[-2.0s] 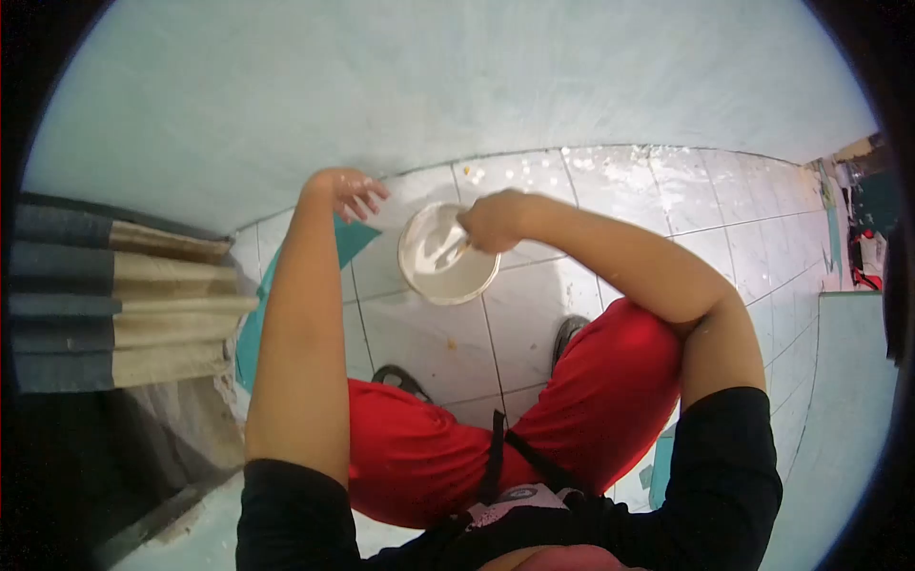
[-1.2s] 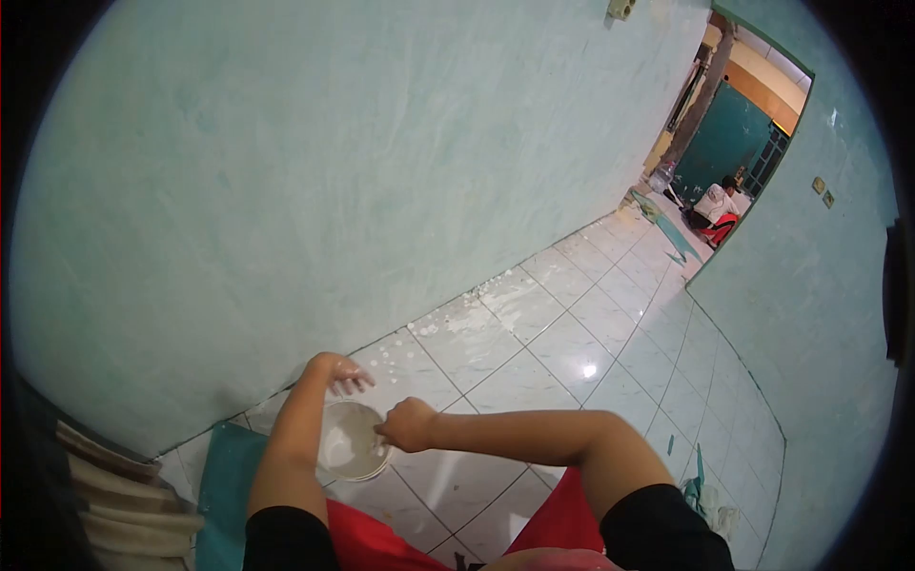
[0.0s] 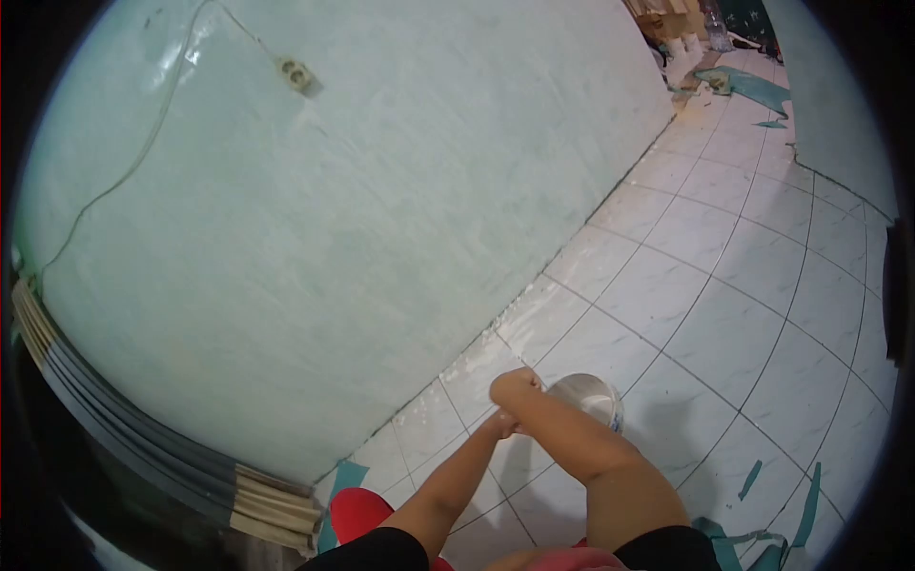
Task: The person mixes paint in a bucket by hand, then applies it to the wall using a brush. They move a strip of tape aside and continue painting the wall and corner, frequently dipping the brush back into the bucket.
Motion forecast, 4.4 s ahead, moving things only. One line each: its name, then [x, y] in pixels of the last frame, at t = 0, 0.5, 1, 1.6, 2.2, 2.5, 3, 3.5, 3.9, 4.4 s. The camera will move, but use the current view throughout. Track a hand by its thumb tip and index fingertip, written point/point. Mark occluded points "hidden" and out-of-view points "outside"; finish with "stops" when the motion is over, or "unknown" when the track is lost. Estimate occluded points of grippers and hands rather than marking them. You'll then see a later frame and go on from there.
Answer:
white paint bucket: [586, 407] [668, 369] [697, 356] [725, 347] [819, 324] hidden hidden hidden hidden hidden
paintbrush: hidden hidden [704, 373] [741, 363] [817, 332] [843, 318] hidden hidden hidden hidden
left hand: [537, 404]/[542, 399] [624, 359]/[629, 362] [698, 326]/[699, 340] [718, 330]/[720, 334] [791, 316]/[789, 320] [887, 316]/[886, 315] unknown
right hand: [513, 399]/[515, 398] [624, 366]/[629, 363] [710, 355]/[718, 342] [756, 349]/[761, 340] [807, 308]/[803, 303] [836, 313]/[835, 313] unknown

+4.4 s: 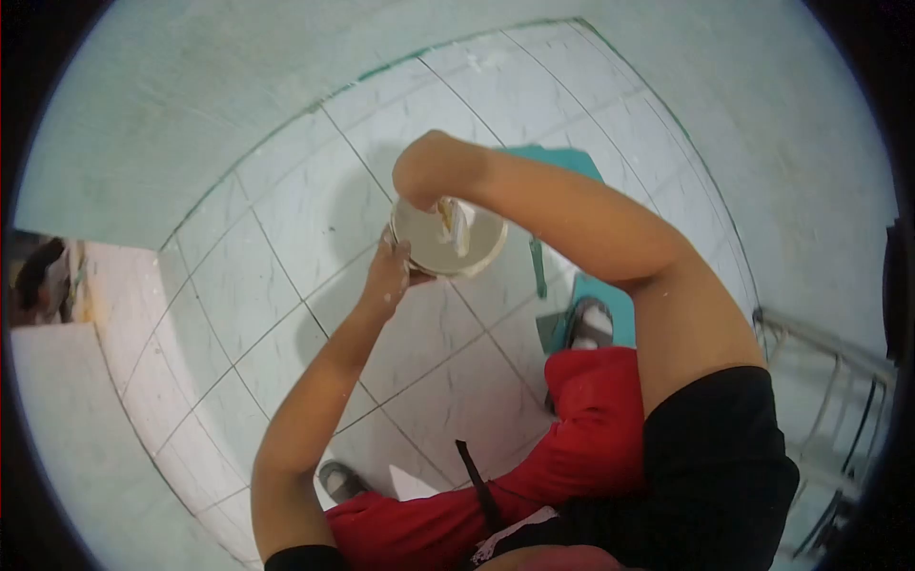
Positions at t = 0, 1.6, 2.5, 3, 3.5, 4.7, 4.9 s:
white paint bucket: [449, 233] [559, 122] [541, 85] [418, 72] [382, 85] stops
paintbrush: [449, 221] [584, 119] [536, 95] [420, 45] outside outside hidden
left hand: [407, 237]/[402, 219] [541, 94]/[538, 97] [510, 59]/[511, 63] [381, 58]/[380, 62] [277, 107]/[263, 111] [328, 54]/[317, 80] [325, 54]/[314, 80]
right hand: [433, 199]/[424, 192] [596, 110]/[594, 110] [547, 84]/[545, 84] [436, 23]/[443, 19] outside outside outside

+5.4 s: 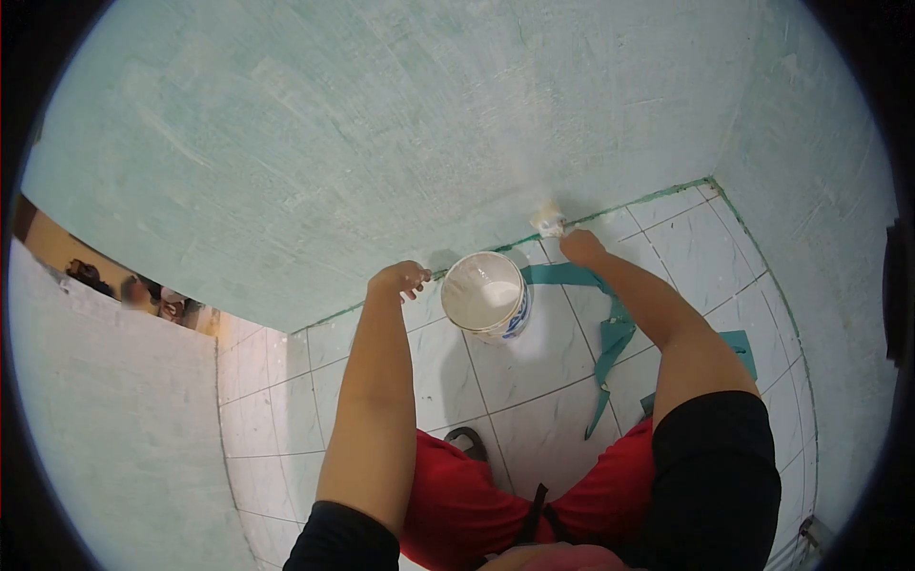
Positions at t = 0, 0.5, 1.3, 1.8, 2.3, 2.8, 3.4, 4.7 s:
paintbrush: [550, 224] [473, 113] [539, 219] [474, 205] [581, 190] [490, 217] [531, 202] [488, 301]
right hand: [563, 241]/[569, 243] [497, 130]/[520, 152] [545, 234]/[552, 240] [511, 219]/[517, 218] [601, 214]/[613, 217] [522, 236]/[531, 235] [564, 213]/[576, 214] [493, 289]/[491, 277]

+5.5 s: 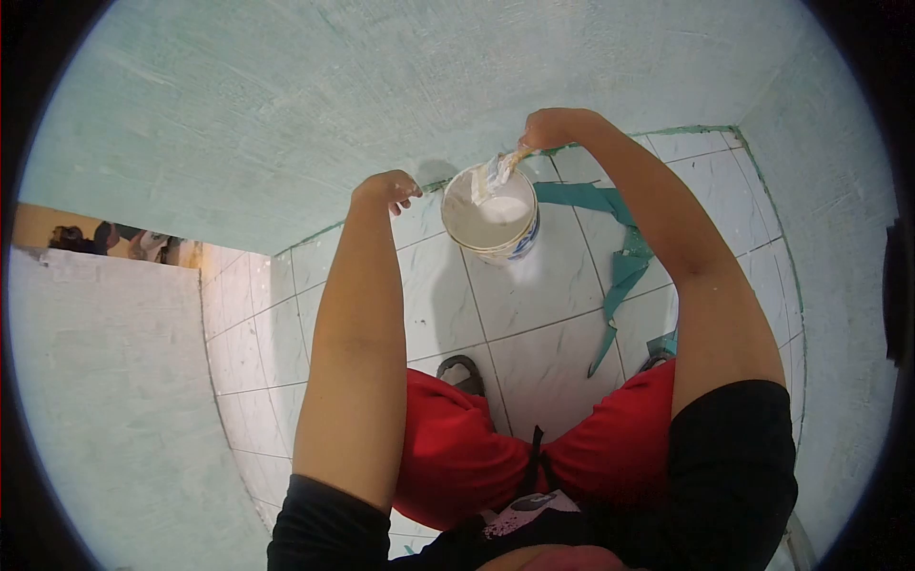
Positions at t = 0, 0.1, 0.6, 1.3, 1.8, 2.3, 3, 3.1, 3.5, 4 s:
white paint bucket: [490, 213] [490, 213] [490, 213] [490, 213] [490, 213] [490, 213] [490, 213] [490, 213] [490, 213] [455, 219]
paintbrush: [496, 174] [499, 176] [500, 96] [476, 40] [535, 141] outside [559, 118] [548, 99] outside [511, 143]
left hand: [414, 193]/[415, 194] [416, 193]/[416, 194] [417, 193]/[415, 194] [424, 193]/[421, 194] [418, 195]/[416, 196] [425, 189]/[425, 190] [430, 190]/[424, 192] [431, 188]/[425, 192] [447, 203]/[450, 205] [413, 225]/[411, 232]
right hand: [523, 148]/[542, 151] [526, 147]/[548, 149] [532, 96]/[554, 112] [516, 85]/[531, 79] [549, 152]/[557, 155] outside/[546, 21] [576, 132]/[580, 133] [568, 111]/[570, 111] outside/[498, 3] [536, 164]/[544, 167]

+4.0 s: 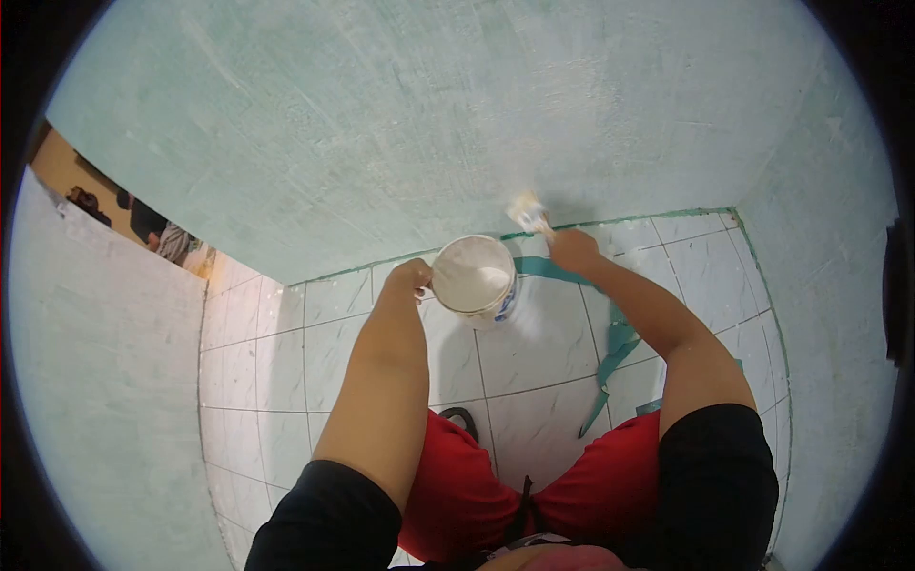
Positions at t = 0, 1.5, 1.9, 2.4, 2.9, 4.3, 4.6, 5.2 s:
white paint bucket: [475, 280] [342, 315] stops
paintbrush: [532, 217] [490, 198] [465, 60] [521, 232] [420, 99] [452, 163] [506, 235] [449, 65]
left hand: [435, 280]/[432, 287] [400, 251]/[397, 253] [414, 262]/[409, 265] [411, 252]/[411, 260] [417, 258]/[417, 263] [419, 251]/[418, 261] [418, 247]/[418, 259] [324, 185]/[332, 186]
right hand: [552, 238]/[558, 242] [504, 233]/[509, 235] [469, 108]/[475, 126] [526, 260]/[531, 265] [442, 132]/[453, 155] [478, 202]/[485, 209] [513, 253]/[519, 255] [478, 116]/[474, 134]

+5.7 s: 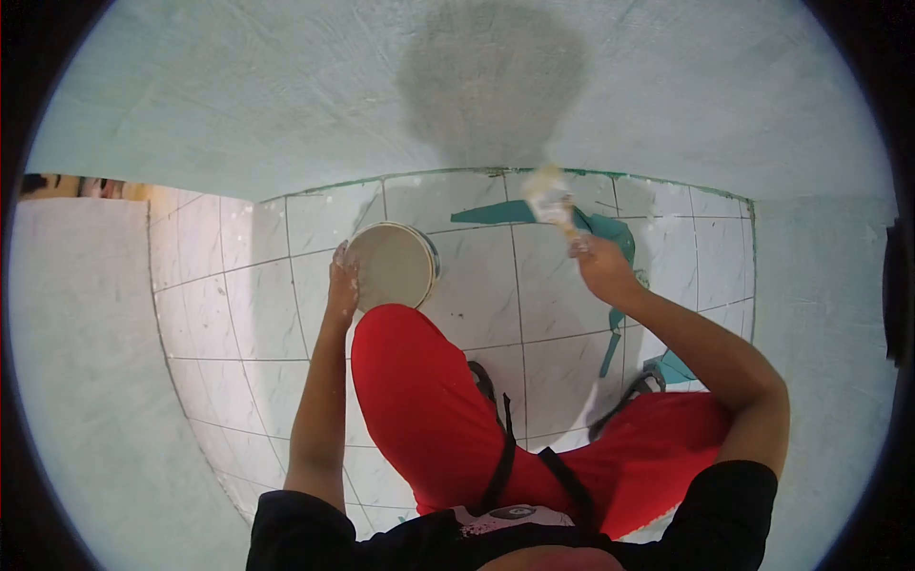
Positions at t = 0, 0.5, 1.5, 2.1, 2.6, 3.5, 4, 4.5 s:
white paint bucket: [392, 267] [440, 269] stops
paintbrush: [555, 204] [444, 269] [493, 178] [563, 174] [662, 51] [529, 185] [666, 49] [506, 170]
left hand: [349, 257]/[344, 246] [366, 226]/[365, 216] [343, 255]/[356, 240] [368, 238]/[386, 226] [349, 255]/[370, 240] [344, 261]/[364, 241] [351, 253]/[372, 236] [358, 248]/[378, 234]
right hand: [577, 239]/[577, 244] [455, 262]/[463, 253] [562, 201]/[553, 202] [575, 201]/[563, 214] [677, 163]/[650, 165] [527, 207]/[529, 218] [654, 169]/[634, 171] [522, 211]/[522, 217]

